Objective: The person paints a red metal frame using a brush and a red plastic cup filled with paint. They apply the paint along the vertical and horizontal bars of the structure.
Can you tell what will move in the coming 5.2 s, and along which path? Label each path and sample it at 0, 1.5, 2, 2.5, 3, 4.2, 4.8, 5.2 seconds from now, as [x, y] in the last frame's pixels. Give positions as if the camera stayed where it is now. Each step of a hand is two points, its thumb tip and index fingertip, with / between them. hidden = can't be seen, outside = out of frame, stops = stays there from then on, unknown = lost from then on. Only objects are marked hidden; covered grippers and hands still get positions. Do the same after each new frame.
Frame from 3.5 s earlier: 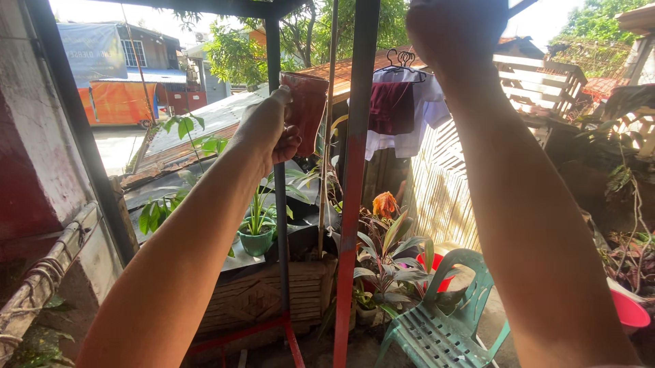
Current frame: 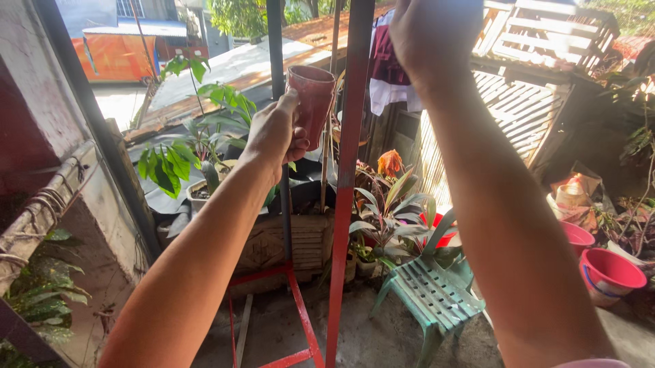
red plastic paint cup: [310, 105] [300, 123] [293, 140] [291, 168] [292, 153] [221, 300] [222, 272] [273, 250]
paintbrush with red-coated bristles: hidden [379, 60] [356, 63] [357, 83] [361, 37] [265, 267] [259, 228] [321, 196]
left hand: [290, 93]/[306, 111] [282, 111]/[295, 131] [274, 133]/[286, 152] [272, 162]/[283, 179] [272, 150]/[286, 165] [203, 318]/[210, 341] [191, 286]/[197, 316] [249, 270]/[265, 306]
right hand: outside [403, 85]/[397, 70] [365, 83]/[364, 65] [381, 99]/[368, 100] [380, 57]/[371, 65] [286, 278]/[284, 281] [286, 236]/[284, 221] [349, 185]/[340, 176]

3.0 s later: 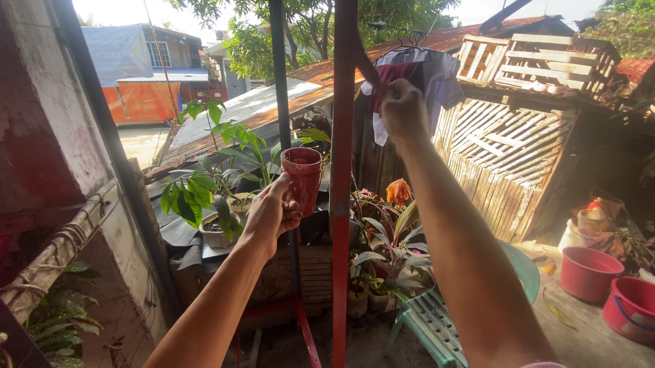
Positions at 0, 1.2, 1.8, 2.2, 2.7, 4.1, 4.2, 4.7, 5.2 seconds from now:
red plastic paint cup: [302, 179] [231, 320] [232, 293] [279, 274] [320, 291] [336, 239] [332, 240] [331, 261] [328, 268]
paintbrush with red-coated bristles: [368, 71] [274, 289] [268, 252] [326, 223] [344, 229] hidden hidden hidden [270, 151]
left hand: [283, 176]/[296, 189] [213, 338]/[218, 362] [202, 306]/[205, 336] [255, 293]/[269, 331] [312, 323]/[334, 336] [328, 252]/[345, 273] [323, 254]/[340, 274] [321, 276]/[338, 296] [318, 285]/[339, 303]
right hand: [387, 88]/[379, 95] [294, 301]/[293, 303] [294, 260]/[291, 245] [353, 212]/[344, 204] [351, 197]/[338, 203] [331, 147]/[319, 144] [331, 146]/[328, 142] [322, 156]/[319, 156] [323, 184]/[317, 180]

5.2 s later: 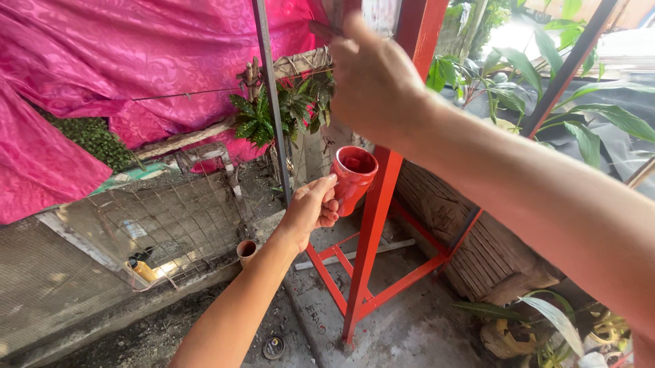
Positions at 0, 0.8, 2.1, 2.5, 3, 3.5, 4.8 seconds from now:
red plastic paint cup: [352, 179] [359, 184] [326, 135] [316, 156] [317, 204] [328, 222] [337, 259]
paintbrush with red-coated bristles: [327, 32] hidden hidden hidden [375, 93] [414, 103] [397, 211]
left hand: [331, 176]/[326, 199] [336, 181]/[331, 204] [297, 133]/[297, 163] [289, 156]/[290, 184] [293, 205]/[292, 230] [305, 228]/[305, 252] [322, 273]/[325, 293]
right hand: [374, 103]/[380, 97] [395, 94]/[406, 90] outside [366, 6]/outside [409, 82]/[402, 79] [437, 133]/[440, 124] [411, 233]/[411, 224]

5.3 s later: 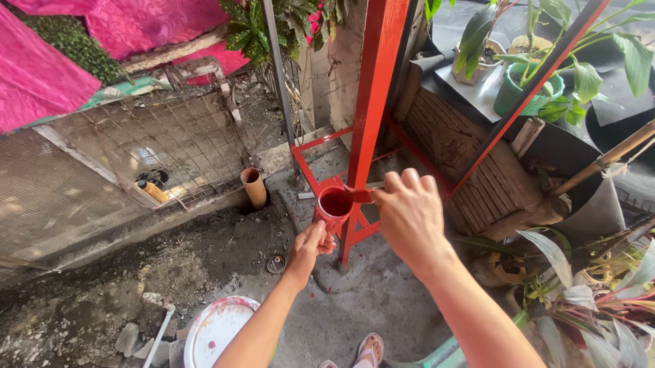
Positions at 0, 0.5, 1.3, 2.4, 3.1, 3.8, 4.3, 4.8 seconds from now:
red plastic paint cup: [334, 209] [330, 221] [382, 201] [414, 148] [439, 93] [423, 86] [444, 96] [442, 109]
paintbrush with red-coated bristles: [363, 195] [374, 193] [414, 185] [460, 114] [470, 104] [461, 89] [478, 65] [501, 62]
left hand: [318, 224]/[326, 238] [317, 234]/[325, 249] [370, 218]/[380, 227] [404, 164]/[415, 175] [428, 105]/[434, 124] [418, 101]/[427, 118] [437, 109]/[445, 126] [440, 121]/[451, 134]
right hand: [383, 201]/[378, 196] [398, 209]/[389, 193] [439, 184]/[434, 178] [478, 118]/[476, 111] [483, 106]/[480, 103] [478, 93]/[470, 93] [501, 75]/[495, 76] [529, 64]/[525, 63]

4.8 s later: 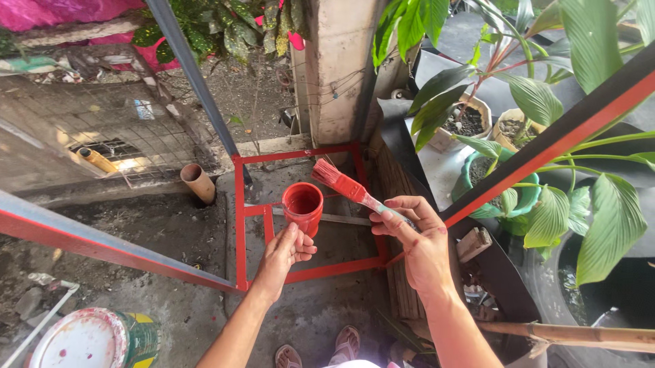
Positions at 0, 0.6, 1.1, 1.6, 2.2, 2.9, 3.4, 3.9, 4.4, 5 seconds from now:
red plastic paint cup: [303, 209] [358, 195] [447, 179] [444, 192] [441, 194] [323, 215] [249, 183] [257, 143] [215, 54] outside
paintbrush with red-coated bristles: [356, 193] [436, 191] [617, 198] [554, 215] [600, 181] [402, 204] [338, 141] [279, 102] outside outside
left hand: [289, 226]/[300, 245] [339, 208]/[346, 228] [424, 188]/[423, 212] [425, 202]/[425, 224] [422, 204]/[422, 226] [308, 236]/[318, 255] [246, 203]/[260, 217] [254, 162]/[270, 175] [214, 67]/[233, 82] outside
right hand: [386, 212]/[388, 205] [465, 212]/[467, 206] outside/[650, 247] [578, 239]/[577, 235] [632, 220]/[622, 221] [432, 224]/[434, 221] [366, 148]/[367, 149] [308, 124]/[300, 114] [249, 10]/[243, 2] outside

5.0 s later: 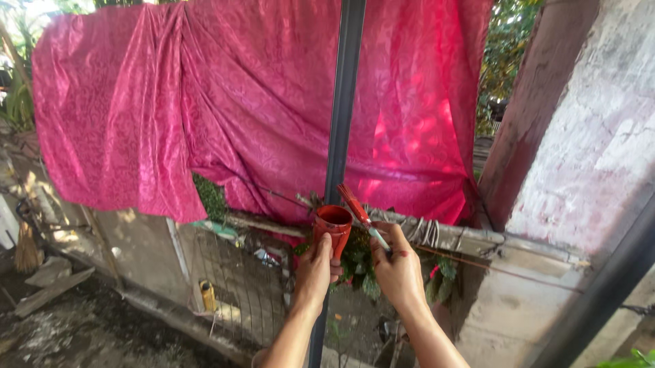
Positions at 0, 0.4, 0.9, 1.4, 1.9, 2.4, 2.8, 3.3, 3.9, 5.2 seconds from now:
red plastic paint cup: [333, 230] [338, 170] [332, 81] [326, 75] [332, 77] [330, 79] [325, 76] [326, 79] [330, 80] [336, 114]
paintbrush with red-coated bristles: [361, 216] [369, 127] outside outside outside outside outside outside outside [356, 79]
left hand: [324, 237]/[334, 245] [327, 171]/[341, 185] [318, 69]/[328, 92] [313, 64]/[325, 86] [320, 70]/[329, 90] [317, 70]/[328, 89] [312, 69]/[323, 88] [311, 71]/[325, 89] [315, 72]/[328, 91] [324, 114]/[327, 133]
right hand: [374, 239]/[377, 225] [382, 148]/[384, 133] outside outside outside outside outside outside outside [369, 61]/[371, 65]

